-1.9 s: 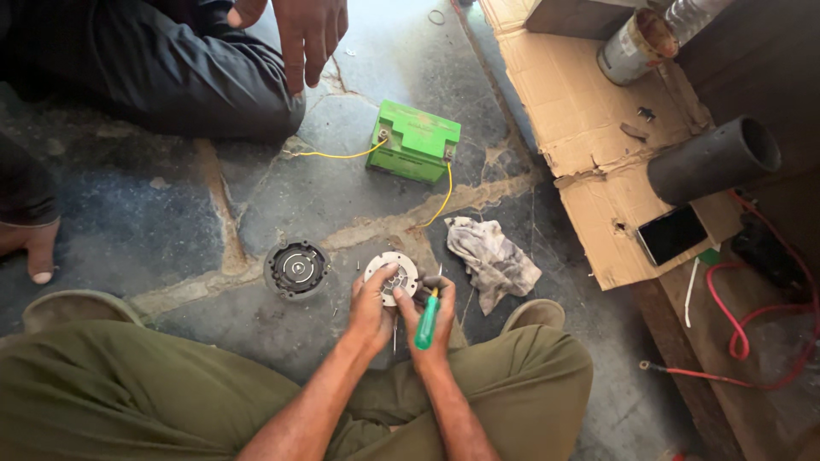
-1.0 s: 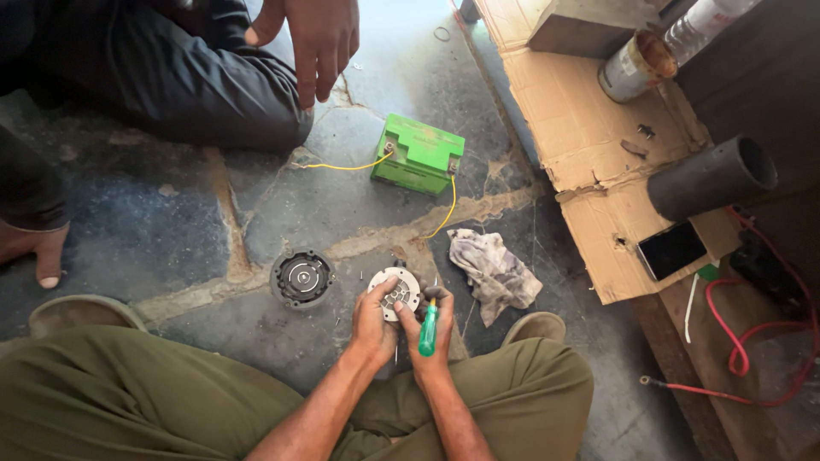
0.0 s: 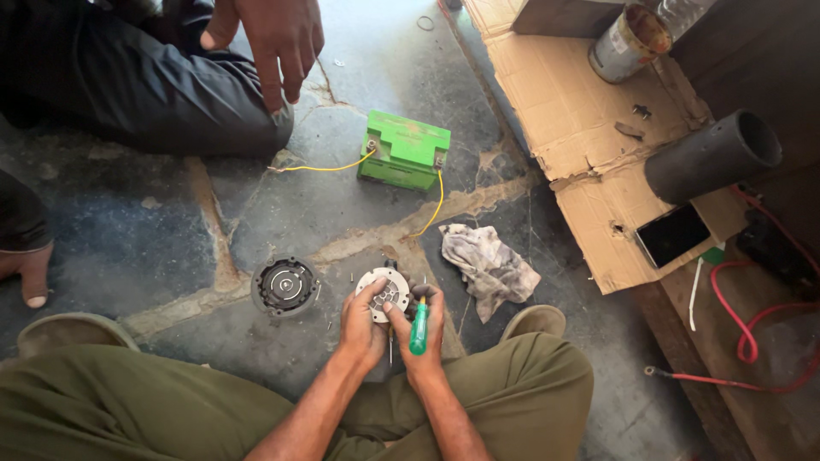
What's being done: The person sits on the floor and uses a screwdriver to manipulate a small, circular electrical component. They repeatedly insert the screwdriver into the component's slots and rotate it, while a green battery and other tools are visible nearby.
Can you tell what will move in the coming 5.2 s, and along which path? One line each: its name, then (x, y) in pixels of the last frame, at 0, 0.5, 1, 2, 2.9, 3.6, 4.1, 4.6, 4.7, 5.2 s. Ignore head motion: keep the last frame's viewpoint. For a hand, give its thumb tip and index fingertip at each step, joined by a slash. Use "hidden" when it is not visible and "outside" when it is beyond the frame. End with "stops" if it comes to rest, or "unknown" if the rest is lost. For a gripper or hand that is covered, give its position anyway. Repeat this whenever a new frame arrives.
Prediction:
green-handled screwdriver: (422, 315) (502, 320) (524, 323) (422, 323) (413, 330) (437, 309) (393, 341) (395, 364) (389, 380) (428, 374)
left hand: (381, 282)/(396, 275) (377, 279)/(388, 271) (377, 278)/(390, 271) (343, 266)/(380, 267) (352, 266)/(382, 272) (355, 270)/(382, 278) (361, 270)/(380, 287) (358, 271)/(387, 284) (355, 268)/(385, 282) (349, 268)/(384, 278)
right hand: (386, 304)/(412, 290) (504, 299)/(481, 287) (545, 307)/(509, 289) (395, 300)/(400, 299) (393, 305)/(396, 315) (409, 293)/(403, 298) (378, 308)/(384, 303) (380, 326)/(388, 307) (383, 332)/(395, 308) (407, 337)/(406, 320)

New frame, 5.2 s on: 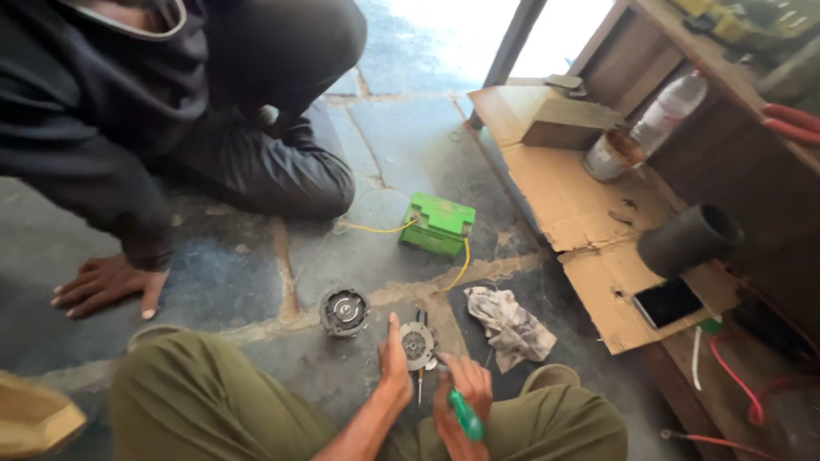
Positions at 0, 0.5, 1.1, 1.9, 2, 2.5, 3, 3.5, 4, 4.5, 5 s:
round white slotted component: (414, 344) (409, 346) (410, 340) (406, 336) (405, 334) stops
green-handled screwdriver: (457, 401) (447, 392) (443, 374) (442, 368) (439, 366) (437, 369) (442, 368) (442, 372) (433, 372) (426, 372) (427, 367)
left hand: (391, 315)/(418, 328) (385, 324)/(416, 328) (386, 320)/(409, 324) (387, 319)/(408, 327) (384, 317)/(405, 324) (381, 312)/(401, 317) stops
right hand: (441, 367)/(440, 353) (424, 360)/(431, 344) (417, 348)/(421, 339) (414, 347)/(416, 342) (411, 342)/(413, 336) (418, 341)/(419, 335) (423, 339)/(424, 336) (428, 338)/(429, 331) (418, 340)/(420, 333) stops

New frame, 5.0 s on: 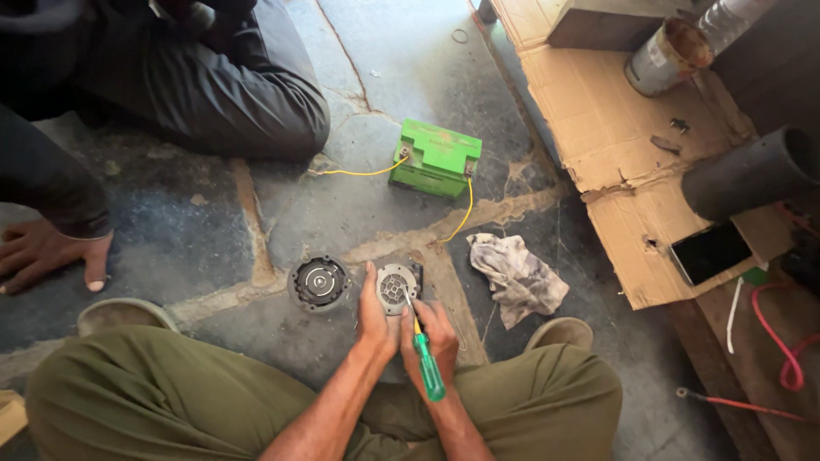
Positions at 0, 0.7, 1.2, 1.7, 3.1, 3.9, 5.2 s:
green-handled screwdriver: (422, 342) (419, 349) (415, 347) (415, 346) (416, 350) (415, 351) (409, 378)
left hand: (368, 269)/(394, 272) (363, 267)/(394, 273) (368, 269)/(397, 273) (371, 271)/(396, 273) (376, 269)/(404, 274) (376, 269)/(402, 276) (371, 277)/(414, 285)
right hand: (409, 313)/(412, 303) (404, 315)/(408, 303) (403, 316)/(408, 302) (402, 318)/(408, 305) (398, 321)/(400, 309) (398, 322)/(399, 307) (393, 353)/(399, 329)

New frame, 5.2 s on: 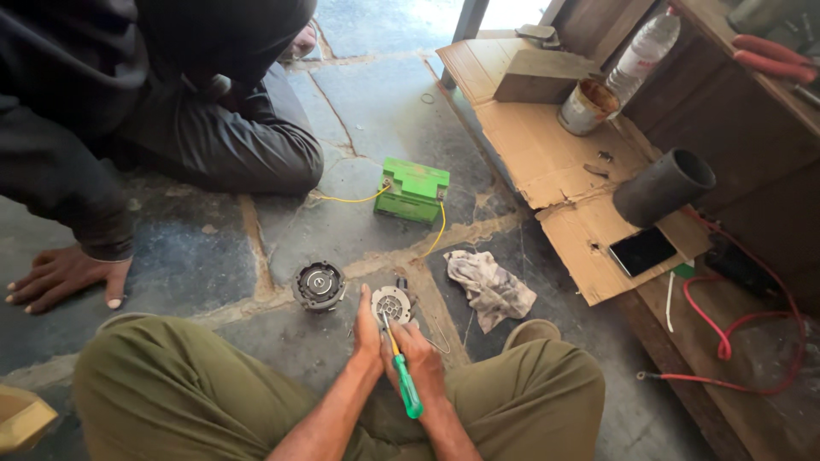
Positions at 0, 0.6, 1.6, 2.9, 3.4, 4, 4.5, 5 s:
green-handled screwdriver: (400, 364) (405, 355) (413, 344) (401, 351) (402, 350) (403, 346) (399, 347) (407, 341)
left hand: (363, 288)/(401, 293) (355, 281)/(395, 282) (354, 281)/(388, 281) (372, 278)/(393, 282) (368, 280)/(389, 284) (364, 279)/(389, 288) (363, 281)/(389, 290) (364, 284)/(395, 290)
right hand: (385, 342)/(390, 322) (387, 330)/(393, 309) (394, 317)/(396, 303) (384, 325)/(388, 306) (385, 323)/(389, 306) (383, 323)/(386, 303) (381, 323)/(384, 308) (387, 320)/(390, 304)

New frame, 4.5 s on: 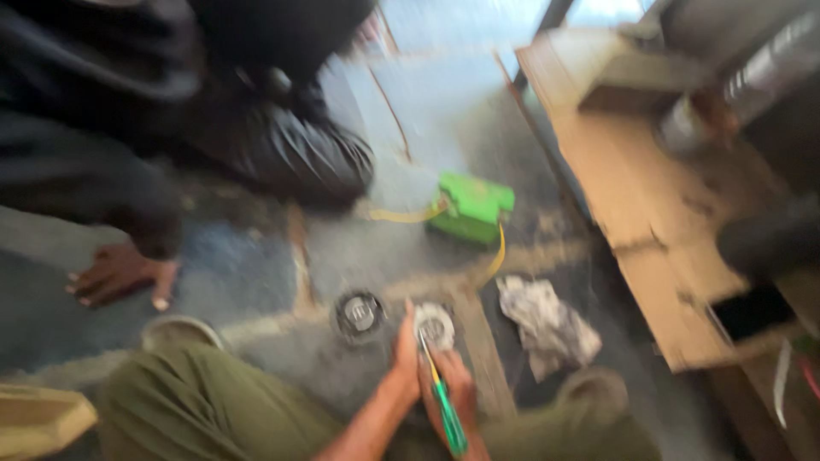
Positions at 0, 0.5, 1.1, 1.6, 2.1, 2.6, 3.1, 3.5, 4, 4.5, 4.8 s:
green-handled screwdriver: (439, 391) (449, 387) (458, 398) (450, 392) (464, 365) (453, 364) (478, 364) (457, 351) (461, 375) (473, 371) (453, 353)
left hand: (407, 303)/(435, 315) (408, 306)/(442, 316) (399, 304)/(426, 311) (401, 310)/(428, 316) (431, 296)/(441, 294) (451, 319)/(447, 292) (452, 320)/(443, 310) (432, 313)/(432, 307) (433, 325)/(434, 321) (443, 314)/(446, 311) (440, 311)/(439, 304)
right hand: (422, 361)/(427, 343) (429, 359)/(434, 341) (438, 359)/(444, 346) (434, 367)/(438, 356) (447, 331)/(445, 327) (447, 324)/(446, 323) (457, 327)/(452, 332) (431, 336)/(442, 328) (448, 356)/(461, 328) (544, 335)/(540, 308) (515, 325)/(535, 310)

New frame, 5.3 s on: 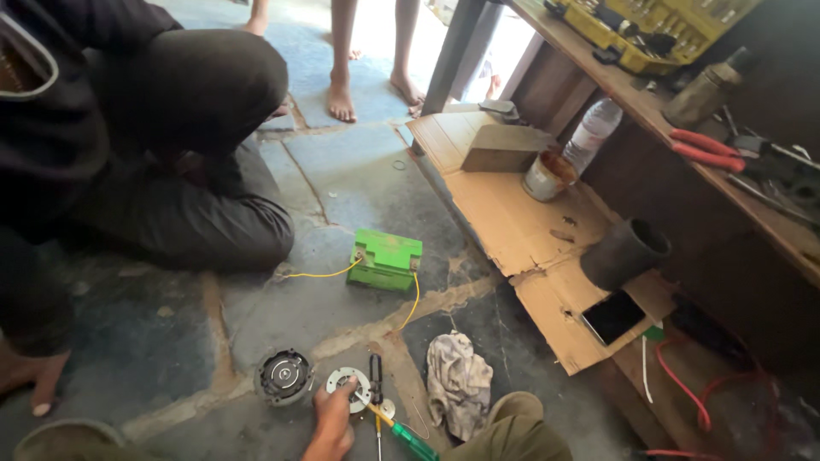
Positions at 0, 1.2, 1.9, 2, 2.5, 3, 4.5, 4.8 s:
round white slotted component: (347, 389) (351, 379) (351, 382) (349, 382) (355, 378) (364, 379) (355, 373) (359, 386)
green-handled screwdriver: (397, 429) (405, 388) (406, 391) (405, 392) (409, 387) (415, 387) (411, 362) (390, 333)
left hand: (353, 377)/(352, 372) (357, 369)/(356, 363) (357, 372)/(357, 366) (357, 370)/(358, 364) (360, 367)/(358, 361) (370, 367)/(370, 363) (357, 361)/(358, 357) (368, 373)/(372, 366)
right hand: (339, 432)/(346, 402) (344, 404)/(352, 373) (384, 337)/(390, 308) (388, 318)/(394, 290) (414, 245)/(426, 206) (444, 35)/(448, 14) (413, 374)/(416, 365) (416, 371)/(411, 359)

